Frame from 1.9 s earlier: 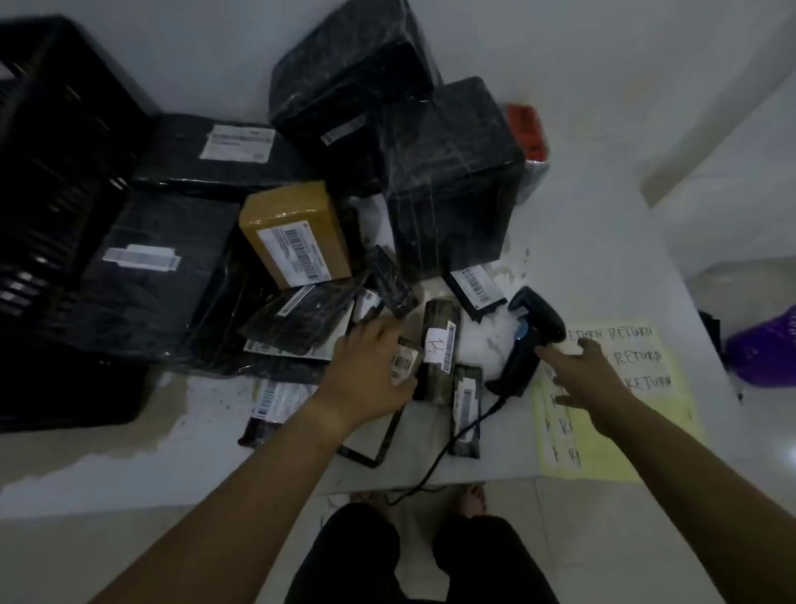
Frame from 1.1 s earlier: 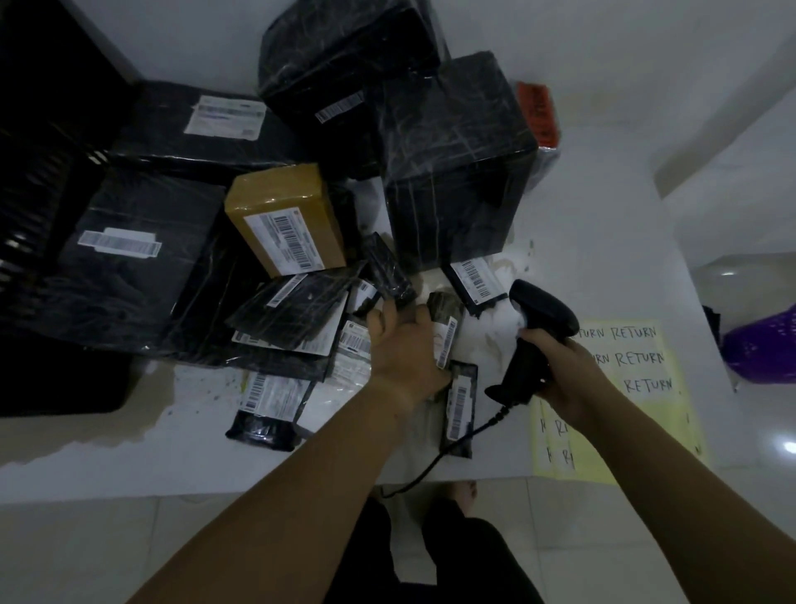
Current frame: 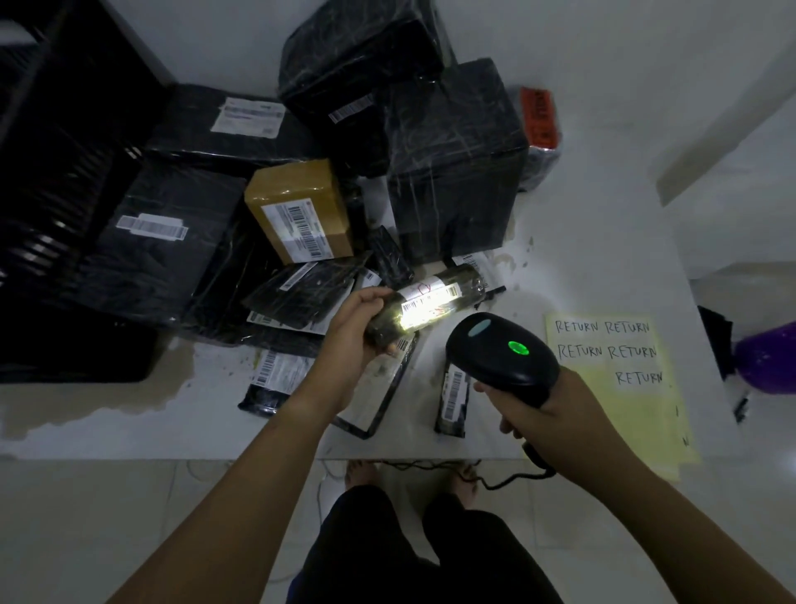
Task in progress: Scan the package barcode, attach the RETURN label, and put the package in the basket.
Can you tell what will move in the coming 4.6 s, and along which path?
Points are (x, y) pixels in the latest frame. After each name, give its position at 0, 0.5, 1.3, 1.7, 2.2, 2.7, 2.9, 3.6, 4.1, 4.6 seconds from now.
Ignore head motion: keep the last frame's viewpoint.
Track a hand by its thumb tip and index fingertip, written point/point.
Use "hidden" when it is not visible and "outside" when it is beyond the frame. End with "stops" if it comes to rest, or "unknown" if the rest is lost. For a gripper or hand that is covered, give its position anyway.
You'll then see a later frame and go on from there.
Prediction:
black handheld barcode scanner: (510, 369) (510, 360) (518, 363) (515, 356) (531, 336) stops
dark cylindrical wrapped package: (425, 304) (412, 291) (407, 286) (410, 285) (442, 310) (454, 318) (456, 314) (455, 315) (451, 325) (451, 325)
left hand: (376, 306)/(393, 298) (360, 294)/(381, 280) (350, 290)/(373, 276) (377, 292)/(383, 279) (432, 321)/(422, 303) (439, 329)/(430, 313) (437, 321)/(432, 309) (440, 320)/(429, 305) (585, 398)/(596, 368) (573, 379)/(574, 335)
right hand: (487, 388)/(492, 393) (487, 378)/(492, 391) (492, 387)/(499, 403) (490, 375)/(501, 362) (524, 324)/(522, 341) (527, 326)/(549, 338) (586, 318)/(594, 321) (585, 336)/(598, 330) (588, 335)/(599, 322) (589, 337)/(605, 313)

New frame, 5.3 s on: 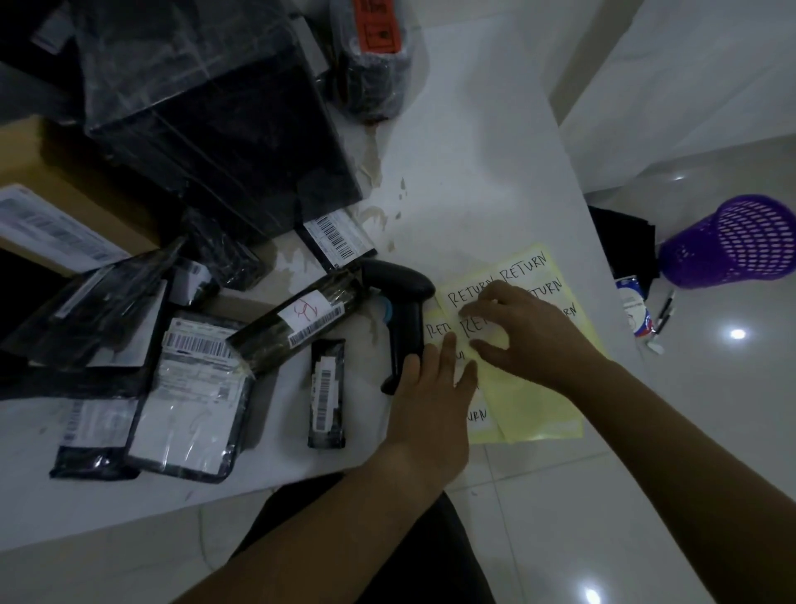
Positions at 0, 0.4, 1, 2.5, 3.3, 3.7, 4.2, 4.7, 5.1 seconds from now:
dark cylindrical wrapped package: (301, 319) (301, 319) (301, 319) (301, 319) (301, 319) (307, 312) (281, 331) (261, 306) (267, 310)
white RETURN label: (475, 324) (475, 324) (475, 324) (481, 327) (526, 274) (433, 300) (321, 307) (284, 299) (252, 312)
left hand: (459, 415)/(471, 345) (470, 410)/(471, 345) (469, 416)/(473, 347) (497, 429)/(479, 348) (475, 437)/(463, 366) (296, 345)/(261, 329) (313, 346)/(293, 315) (248, 303)/(300, 305) (255, 331)/(296, 309)
right hand: (472, 344)/(463, 312) (470, 344)/(472, 319) (467, 344)/(479, 328) (475, 349)/(476, 330) (533, 289)/(537, 276) (459, 304)/(451, 315) (368, 305)/(361, 316) (325, 329)/(318, 329) (285, 344)/(288, 346)

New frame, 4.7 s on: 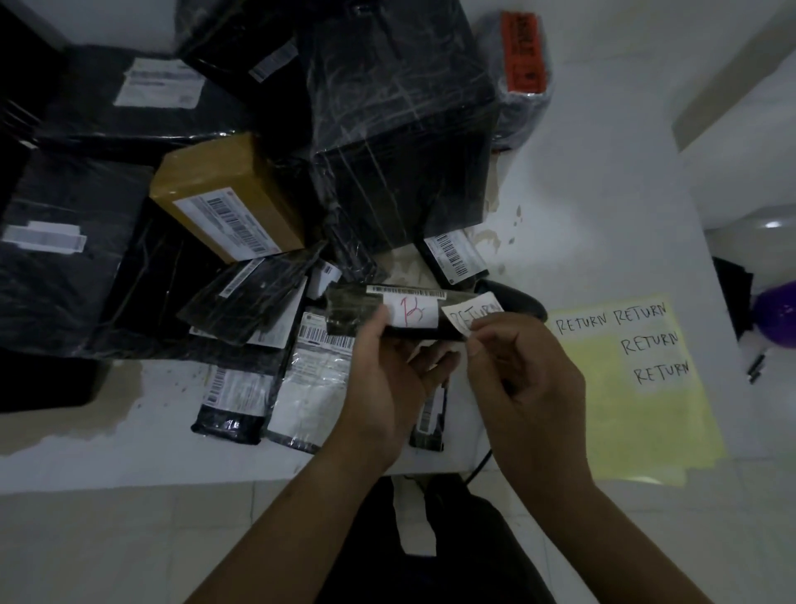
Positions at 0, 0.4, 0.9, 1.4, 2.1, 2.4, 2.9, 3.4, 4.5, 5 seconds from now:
dark cylindrical wrapped package: (404, 311) (410, 317) (413, 318) (424, 318) (429, 323) (431, 325) (430, 314) (393, 312) outside outside
white RETURN label: (474, 314) (447, 321) (431, 325) (439, 322) (424, 332) (427, 333) (429, 314) (388, 318) outside outside
left hand: (405, 309)/(437, 316) (410, 334)/(435, 319) (374, 320)/(437, 314) (416, 330)/(443, 319) (402, 327)/(414, 320) (394, 318)/(381, 290) (393, 324)/(379, 280) (316, 326)/(288, 253) outside outside
right hand: (479, 343)/(475, 341) (447, 351)/(443, 352) (420, 357)/(418, 355) (423, 355)/(417, 351) (454, 315)/(476, 294) (468, 315)/(476, 290) (463, 330)/(472, 281) (439, 327)/(442, 285) outside unknown

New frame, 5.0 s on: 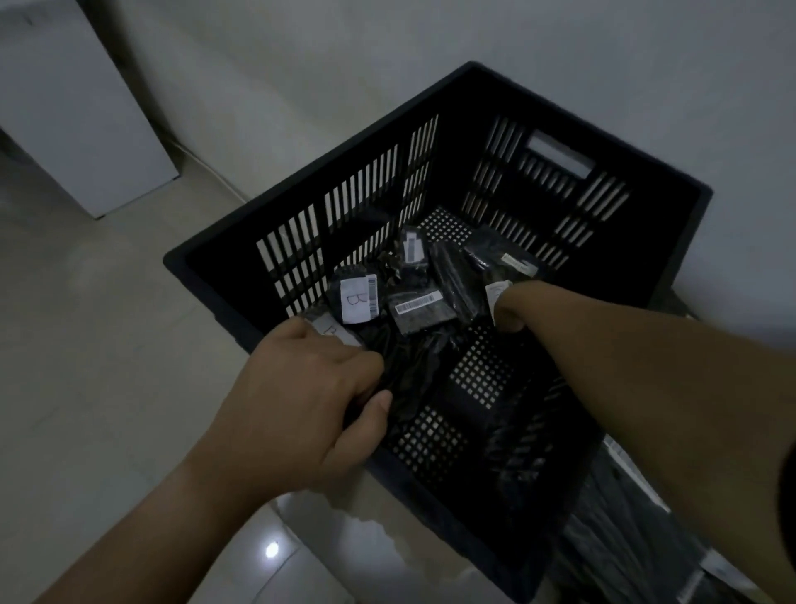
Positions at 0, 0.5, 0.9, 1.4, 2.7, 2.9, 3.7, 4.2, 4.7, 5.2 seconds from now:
dark cylindrical wrapped package: (501, 292) (503, 314) (675, 432) hidden hidden hidden hidden hidden hidden hidden
white RETURN label: (500, 289) (504, 311) (678, 431) hidden hidden hidden hidden hidden hidden hidden
left hand: (380, 385)/(346, 405) (379, 384)/(342, 410) (623, 510)/(574, 491) outside outside outside outside outside outside outside

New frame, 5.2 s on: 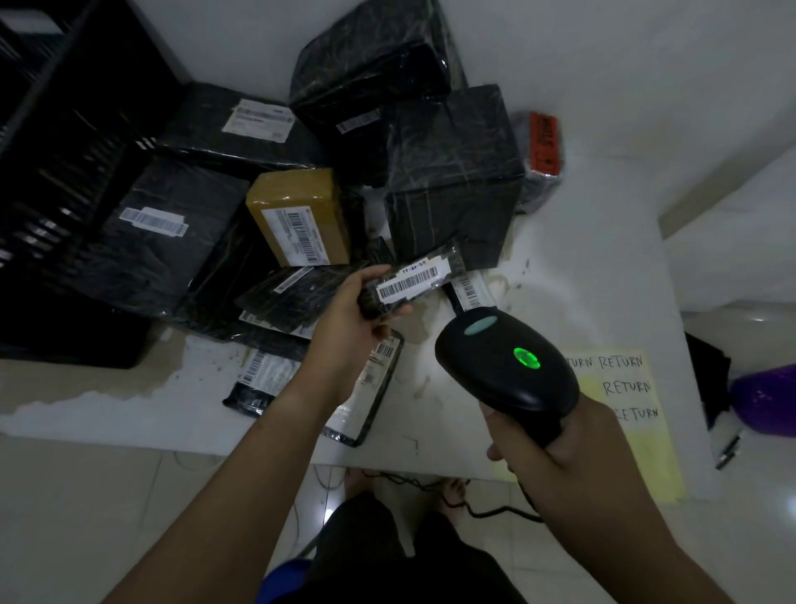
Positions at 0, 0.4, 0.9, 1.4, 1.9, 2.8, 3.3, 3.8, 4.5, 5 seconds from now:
black handheld barcode scanner: (512, 379) (500, 371) (525, 373) (543, 322) (529, 315) stops
small slim black package: (413, 279) (422, 285) (440, 364) (459, 368) stops
left hand: (366, 283)/(390, 271) (371, 284)/(399, 276) (403, 351)/(423, 354) (423, 358)/(442, 358) (433, 397)/(434, 357) (419, 389)/(432, 351) (553, 468)/(569, 426) (556, 464)/(568, 420) (550, 465)/(566, 422) (548, 469)/(562, 424)
right hand: (485, 409)/(509, 439) (474, 403)/(488, 414) (511, 362)/(512, 369) (542, 307)/(542, 325) (563, 334)/(563, 331) (555, 385)/(554, 353) (553, 375)/(569, 358) (555, 375)/(573, 363) (553, 374)/(564, 363) (552, 375)/(565, 362)

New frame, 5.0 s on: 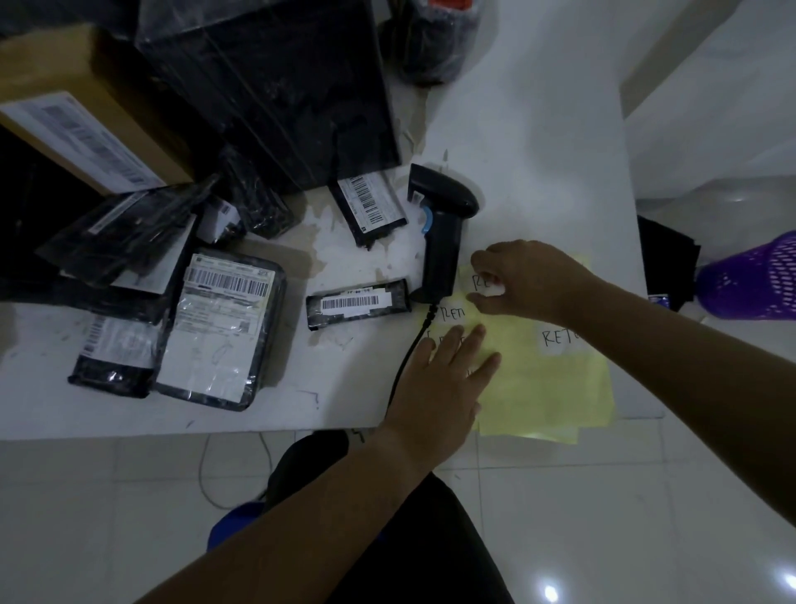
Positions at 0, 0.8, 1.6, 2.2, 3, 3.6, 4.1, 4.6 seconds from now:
small slim black package: (358, 303) (358, 303) (358, 303) (358, 303) (362, 308) (361, 314) (364, 336) (360, 322)
white RETURN label: (486, 283) (490, 292) (514, 282) (542, 262) (424, 318) (408, 302) (404, 309) (403, 331)
left hand: (471, 405)/(486, 354) (475, 402)/(488, 352) (475, 404)/(485, 347) (475, 386)/(479, 326) (312, 324)/(333, 294) (327, 323)/(332, 295) (312, 322)/(342, 303) (381, 396)/(358, 340)
right hand: (472, 298)/(488, 281) (468, 299)/(475, 290) (495, 273)/(498, 276) (576, 259)/(566, 263) (430, 296)/(426, 310) (409, 306)/(405, 266) (404, 307)/(406, 277) (399, 325)/(396, 301)

